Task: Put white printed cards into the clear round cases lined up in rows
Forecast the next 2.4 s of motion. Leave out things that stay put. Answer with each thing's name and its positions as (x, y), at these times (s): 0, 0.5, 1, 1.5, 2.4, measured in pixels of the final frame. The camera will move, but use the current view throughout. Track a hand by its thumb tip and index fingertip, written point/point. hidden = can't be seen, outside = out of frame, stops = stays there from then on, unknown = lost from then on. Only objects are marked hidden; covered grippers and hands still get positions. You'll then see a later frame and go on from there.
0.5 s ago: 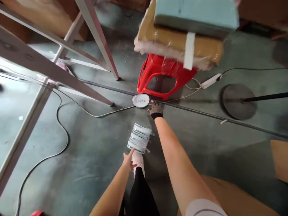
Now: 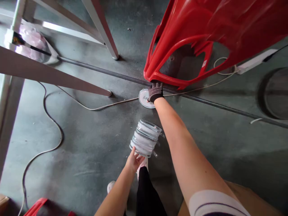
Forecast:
short stack of clear round cases: (145, 138) (142, 143) hidden hidden hidden
single clear round case with white printed card: (147, 98) (153, 128) hidden hidden hidden
left hand: (135, 146)/(138, 148) (133, 150)/(138, 148) (121, 208)/(147, 194) unknown
right hand: (143, 98)/(147, 89) (151, 123)/(151, 123) unknown

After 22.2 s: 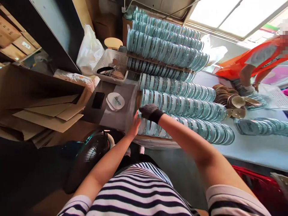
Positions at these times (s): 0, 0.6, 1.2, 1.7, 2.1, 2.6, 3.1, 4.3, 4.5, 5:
left hand: (139, 118)/(138, 111) (147, 121)/(145, 112) (148, 123)/(148, 116) (161, 130)/(163, 120) (160, 129)/(161, 120) (160, 129)/(162, 120) (171, 131)/(172, 120) (179, 135)/(181, 123) (179, 135)/(182, 123) (188, 137)/(190, 124)
right hand: (142, 114)/(143, 114) (152, 120)/(153, 120) (151, 134)/(149, 132) (164, 118)/(163, 117) (162, 118)/(161, 116) (158, 141)/(156, 140) (171, 117)/(170, 115) (181, 120)/(181, 119) (180, 138)/(177, 138) (193, 122)/(191, 121)

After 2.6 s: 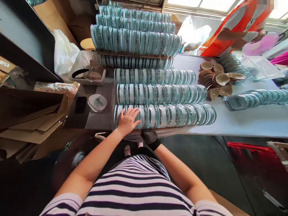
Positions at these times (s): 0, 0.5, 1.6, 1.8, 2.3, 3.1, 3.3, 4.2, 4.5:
left hand: (139, 121)/(139, 111) (150, 121)/(150, 110) (159, 123)/(160, 110) (159, 123)/(161, 111) (168, 123)/(169, 110) (168, 123)/(169, 110) (177, 122)/(177, 109) (185, 123)/(184, 107) (188, 121)/(185, 109)
right hand: (141, 133)/(141, 132) (150, 106)/(150, 106) (159, 107)/(161, 107) (161, 126)/(160, 126) (172, 107)/(172, 107) (172, 125)/(170, 125) (179, 107)/(179, 107) (191, 116)/(189, 116) (185, 109)/(184, 108)

